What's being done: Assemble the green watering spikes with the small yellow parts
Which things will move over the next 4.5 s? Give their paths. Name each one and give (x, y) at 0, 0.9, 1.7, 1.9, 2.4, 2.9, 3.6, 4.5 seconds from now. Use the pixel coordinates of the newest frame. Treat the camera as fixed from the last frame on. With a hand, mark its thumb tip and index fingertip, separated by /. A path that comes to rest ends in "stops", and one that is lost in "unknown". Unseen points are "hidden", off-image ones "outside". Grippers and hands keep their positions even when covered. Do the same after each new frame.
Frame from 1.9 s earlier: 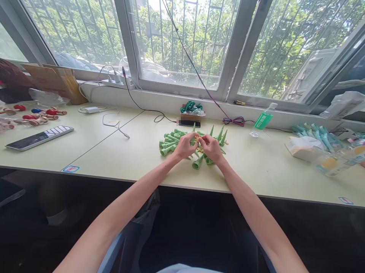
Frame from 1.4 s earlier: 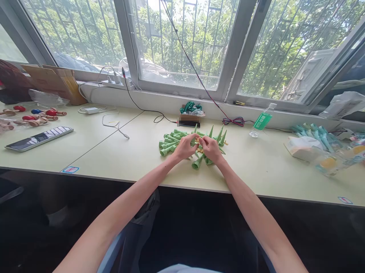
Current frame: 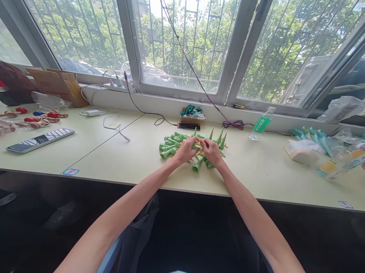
green cone watering spike: (194, 137) (195, 138) (195, 137) (195, 137) (196, 139) (197, 142) (198, 142) (201, 142)
small yellow plastic part: (199, 142) (199, 142) (199, 142) (199, 142) (200, 143) (200, 144) (201, 144) (202, 149)
left hand: (199, 148)/(201, 143) (202, 149)/(202, 144) (203, 149)/(201, 143) (203, 149)/(202, 143) (203, 150)/(202, 144) (203, 150)/(203, 144) (203, 149)/(204, 143) (203, 154)/(208, 150)

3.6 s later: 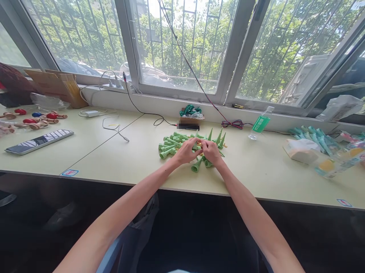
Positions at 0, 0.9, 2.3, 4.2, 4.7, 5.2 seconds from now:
green cone watering spike: (197, 142) (200, 142) (194, 146) stops
left hand: (203, 149)/(203, 143) (203, 154)/(207, 150) (199, 148)/(201, 148) (198, 150)/(199, 151) stops
right hand: (201, 138)/(203, 149) (202, 138)/(202, 142) (227, 137)/(227, 138) unknown

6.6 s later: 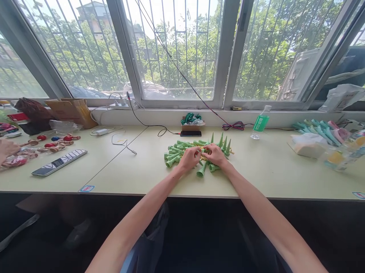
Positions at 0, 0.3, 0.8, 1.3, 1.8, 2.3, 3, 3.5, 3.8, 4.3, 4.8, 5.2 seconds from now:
green cone watering spike: (198, 154) (199, 155) (196, 139) (187, 138) (194, 140) (193, 140) (194, 141) (193, 141) (195, 143) (196, 145) (197, 146) (195, 148)
small yellow plastic part: (202, 154) (203, 154) (198, 148) (193, 141) (201, 143) (200, 145) (198, 146) (199, 146) (199, 147) (199, 148) (200, 148) hidden
left hand: (200, 153)/(203, 154) (201, 154)/(203, 155) (199, 135)/(200, 147) (192, 138)/(190, 144) (197, 145)/(194, 147) (197, 145)/(194, 147) (197, 145)/(192, 149) (197, 146)/(192, 149) (198, 148)/(193, 152) (198, 149)/(193, 154) (199, 152)/(195, 154) (197, 153)/(195, 155)
right hand: (203, 153)/(202, 149) (204, 151)/(204, 150) (202, 137)/(202, 137) (193, 144)/(192, 142) (202, 144)/(201, 143) (201, 149)/(199, 148) (200, 149)/(198, 149) (200, 154)/(198, 151) (201, 153)/(198, 151) (202, 153)/(198, 151) (201, 148)/(199, 150) (202, 143)/(202, 146)

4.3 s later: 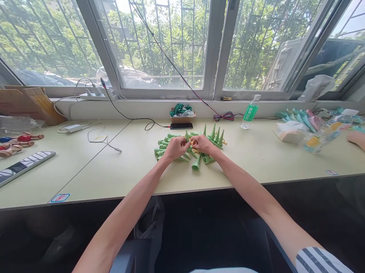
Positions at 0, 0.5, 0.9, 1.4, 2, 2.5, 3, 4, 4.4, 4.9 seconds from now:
left hand: (190, 143)/(185, 147) (191, 145)/(187, 148) (189, 146)/(187, 148) (192, 142)/(188, 141) (192, 142)/(185, 146) (188, 143)/(187, 140) (191, 142)/(184, 144) (192, 143)/(183, 144) (189, 143)/(185, 137) (190, 140)/(187, 138)
right hand: (194, 146)/(190, 144) (193, 141)/(191, 143) (194, 136)/(193, 139) (193, 134)/(193, 138) (193, 134)/(193, 138) (194, 134)/(193, 137) (194, 135)/(193, 138) stops

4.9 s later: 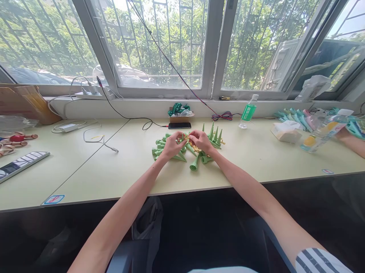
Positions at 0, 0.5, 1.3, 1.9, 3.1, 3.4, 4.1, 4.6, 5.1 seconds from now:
left hand: (188, 140)/(185, 138) (188, 140)/(186, 138) (186, 142)/(184, 140) (186, 144)/(184, 146) (186, 137)/(184, 139) (187, 138)/(185, 139) (189, 139)/(186, 141) (188, 139)/(186, 141) (185, 136)/(184, 138)

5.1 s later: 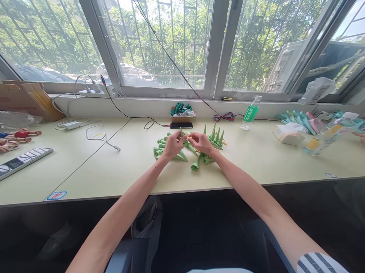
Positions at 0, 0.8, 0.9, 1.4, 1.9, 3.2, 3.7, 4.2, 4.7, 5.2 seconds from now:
left hand: (187, 136)/(186, 138) (186, 142)/(189, 138) (185, 141)/(188, 137) (185, 134)/(185, 137) (188, 138)/(187, 134) (182, 128)/(185, 149) (187, 132)/(187, 145) (191, 140)/(190, 140) (189, 140)/(189, 136) (185, 131)/(187, 148)
right hand: (188, 138)/(188, 140) (189, 137)/(194, 143) (190, 136)/(195, 142) (189, 135)/(194, 142) (190, 135)/(195, 142) stops

